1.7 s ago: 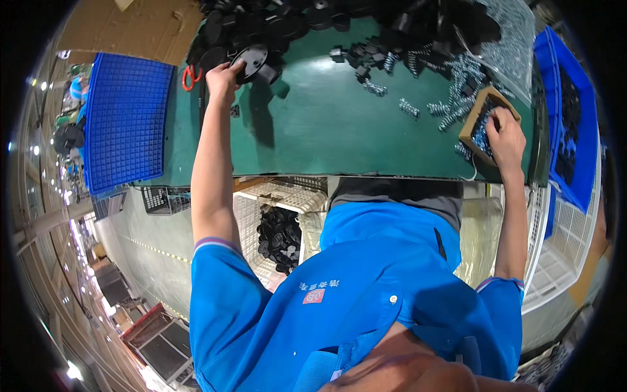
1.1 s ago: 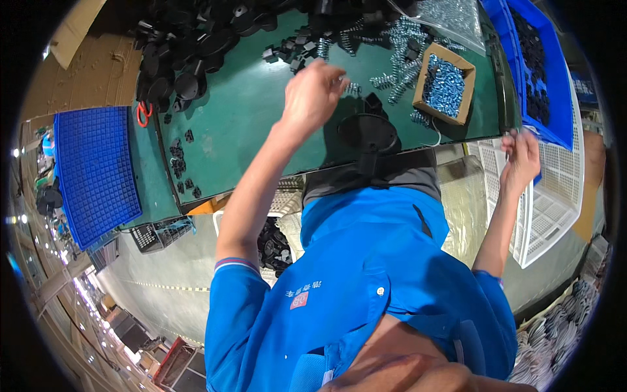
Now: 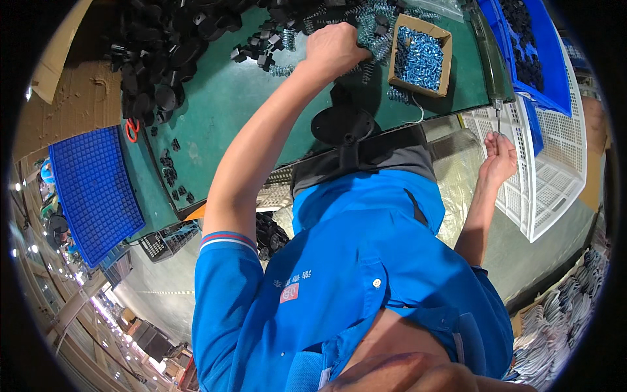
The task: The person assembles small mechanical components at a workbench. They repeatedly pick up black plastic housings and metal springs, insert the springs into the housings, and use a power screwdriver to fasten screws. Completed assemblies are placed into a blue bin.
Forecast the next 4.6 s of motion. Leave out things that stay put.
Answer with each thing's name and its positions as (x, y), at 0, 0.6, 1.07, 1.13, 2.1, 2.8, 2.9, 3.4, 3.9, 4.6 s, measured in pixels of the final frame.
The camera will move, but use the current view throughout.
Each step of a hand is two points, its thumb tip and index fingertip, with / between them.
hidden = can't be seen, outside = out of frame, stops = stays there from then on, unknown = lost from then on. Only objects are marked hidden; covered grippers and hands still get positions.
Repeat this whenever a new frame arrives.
small black plastic cap: hidden hidden hidden hidden (318, 108) (339, 114) (342, 112) (338, 79) (343, 77) (341, 98)
left hand: (359, 51)/(351, 45) (339, 91)/(340, 80) (285, 61)/(268, 53) (272, 57)/(254, 53) (334, 102)/(315, 94) (343, 122)/(331, 117) (347, 124)/(336, 116) (346, 112)/(323, 97) (349, 113)/(327, 101) (331, 119)/(341, 104)
right hand: (500, 136)/(501, 136) (499, 134)/(500, 132) (502, 137)/(501, 134) (502, 137)/(502, 133) (460, 108)/(463, 91) (337, 127)/(342, 110) (344, 122)/(346, 110) (347, 82)/(330, 69) (351, 77)/(337, 66) (353, 107)/(348, 90)

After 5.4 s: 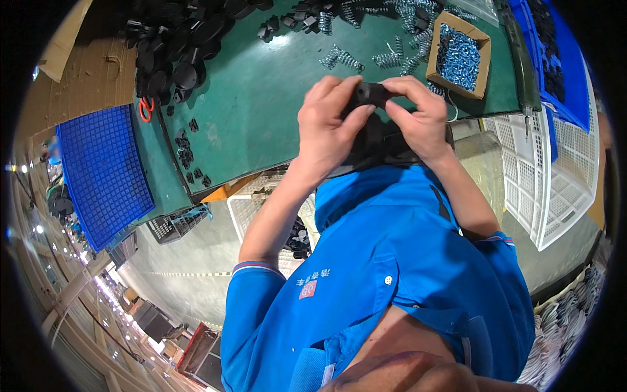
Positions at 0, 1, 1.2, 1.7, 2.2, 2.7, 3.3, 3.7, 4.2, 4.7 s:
black plastic housing: (370, 127) (348, 112) (345, 113) (339, 115) (335, 115) (334, 115) (334, 115) (334, 115) (335, 116) (345, 114)
dark green power screwdriver: (519, 61) (519, 61) (521, 51) (460, 28) (419, 29) (427, 31) (433, 36) (436, 34) (430, 38) (524, 41)
small black plastic cap: (364, 92) (377, 95) (378, 94) (384, 92) hidden hidden hidden hidden hidden (377, 93)
small bluish screw: hidden hidden hidden (388, 93) (365, 97) (366, 96) (364, 96) (365, 96) (363, 97) hidden
right hand: (388, 104)/(386, 87) (508, 59)/(529, 59) (513, 57)/(522, 62) (448, 34)/outside (404, 44)/(405, 31) (399, 50)/(419, 5) (407, 49)/(415, 1) (405, 48)/(412, 3) (389, 64)/(388, 16) (445, 62)/(445, 15)

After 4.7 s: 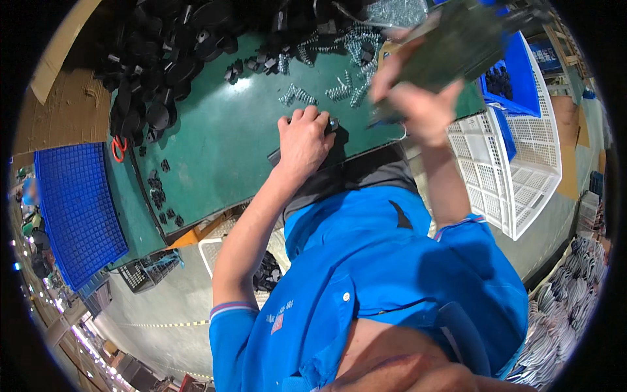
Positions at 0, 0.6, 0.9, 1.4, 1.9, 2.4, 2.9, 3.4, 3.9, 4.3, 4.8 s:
black plastic housing: hidden (207, 48) (207, 48) (206, 31) (293, 162) (329, 144) stops
dark green power screwdriver: (451, 51) (462, 73) stops
metal coil spring: hidden hidden hidden hidden hidden hidden hidden hidden (332, 49) (325, 111) (326, 112)
small black plastic cap: hidden hidden hidden hidden hidden (244, 71) (254, 86) (277, 100) (283, 109) (298, 110) (319, 116)
small bluish screw: hidden hidden hidden (437, 76) (471, 145) (473, 140) (473, 139) (468, 132) hidden hidden hidden
left hand: (328, 136)/(326, 119) (248, 271)/(234, 267) (227, 93)/(217, 83) (209, 53)/(186, 42) (307, 138)/(279, 142) (253, 78)/(244, 67) (263, 85)/(255, 75) (271, 86)/(282, 94) (294, 107)/(294, 104) (305, 115)/(296, 105) (328, 127)/(318, 115)
right hand: (386, 84)/(385, 45) (412, 77)/(412, 71) (409, 83)/(411, 78) (438, 80)/(438, 80) (470, 148)/(469, 148) (470, 142)/(468, 143) (473, 141)/(471, 141) (404, 74)/(401, 61) (337, 50)/(344, 43) (332, 112)/(332, 101) (336, 124)/(315, 107)

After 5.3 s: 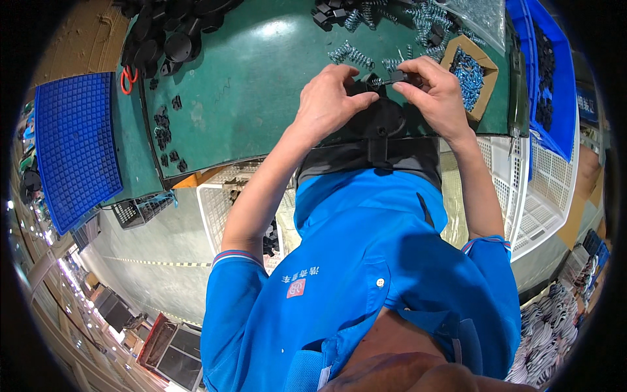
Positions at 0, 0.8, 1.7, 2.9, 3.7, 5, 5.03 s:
black plastic housing: (377, 118) (382, 138) (363, 120) (345, 110) (346, 110) (334, 112) (323, 114)
dark green power screwdriver: (519, 93) (519, 93) (519, 93) (537, 92) (482, 59) (514, 76) (516, 77)
small black plastic cap: (398, 76) (389, 95) (366, 96) (382, 94) hidden (373, 98) (363, 103)
left hand: (370, 97)/(351, 75) (366, 105)/(377, 110) (365, 111)/(364, 84) (374, 106)/(376, 88) (379, 107)/(379, 90) (366, 113)/(370, 89) (352, 118)/(354, 95)
right hand: (399, 87)/(400, 72) (385, 100)/(391, 94) (383, 102)/(378, 96) (544, 89)/(526, 65) (467, 54)/(472, 12) (511, 83)/(522, 81) (514, 80)/(524, 77)

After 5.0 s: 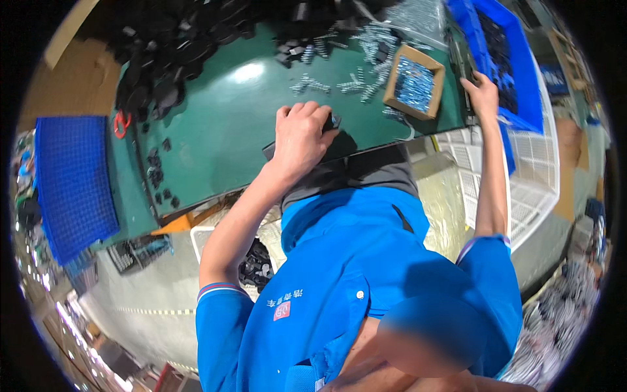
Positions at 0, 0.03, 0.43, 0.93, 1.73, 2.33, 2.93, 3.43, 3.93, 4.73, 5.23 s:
black plastic housing: hidden hidden hidden (241, 7) (328, 134) (350, 135) stops
metal coil spring: hidden hidden hidden hidden hidden hidden (336, 87) (346, 93) (355, 107) stops
small black plastic cap: hidden hidden hidden hidden hidden hidden hidden hidden (385, 46) (368, 100) (373, 130)
small bluish screw: hidden hidden hidden (417, 67) hidden hidden (463, 142) (466, 140) (465, 138) stops
left hand: (329, 135)/(329, 113) (317, 142)/(315, 121) (236, 269)/(228, 264) (251, 21)/(226, 22) (309, 159)/(328, 159) (337, 83)/(343, 80) (339, 90)/(336, 84) (346, 103)/(344, 93) (352, 118)/(350, 96) (361, 111)/(360, 98) (361, 143)/(357, 129)
right hand: (462, 78)/(473, 73) (463, 74)/(473, 68) (407, 88)/(413, 86) (418, 71)/(417, 72) (475, 158)/(476, 153) (470, 147)/(472, 144) (462, 147)/(463, 144) (465, 144)/(470, 138) (386, 56)/(391, 49) (372, 110)/(369, 88) (378, 129)/(377, 112)

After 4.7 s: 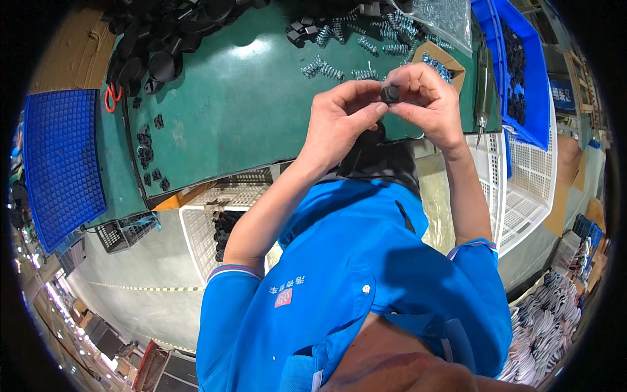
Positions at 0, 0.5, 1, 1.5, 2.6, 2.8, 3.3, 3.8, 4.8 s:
black plastic housing: (370, 135) (370, 135) (367, 126) (375, 126) (351, 126) (356, 132) (327, 128) stops
dark green power screwdriver: (485, 86) (485, 86) (485, 86) (485, 86) (485, 86) (485, 86) (485, 86) (492, 82) (457, 58)
small black plastic cap: (390, 94) (390, 125) (382, 94) (380, 91) (350, 101) (356, 108) (358, 110) (361, 106) hidden
small bluish screw: (477, 144) (477, 144) (477, 144) (477, 144) (477, 144) (477, 144) (481, 146) (485, 148) (364, 103)
left hand: (381, 105)/(380, 90) (375, 137)/(372, 122) (358, 116)/(346, 92) (348, 95)/(365, 97) (348, 115)/(344, 88) (354, 121)/(350, 96) (348, 124)/(341, 107) (353, 119)/(348, 100) (357, 117)/(347, 106)
right hand: (393, 105)/(394, 82) (395, 125)/(396, 107) (380, 99)/(383, 86) (382, 100)/(387, 87) (364, 113)/(362, 100) (369, 116)/(365, 105) (444, 99)/(456, 87) (486, 95)/(485, 87) (404, 73)/(416, 31)

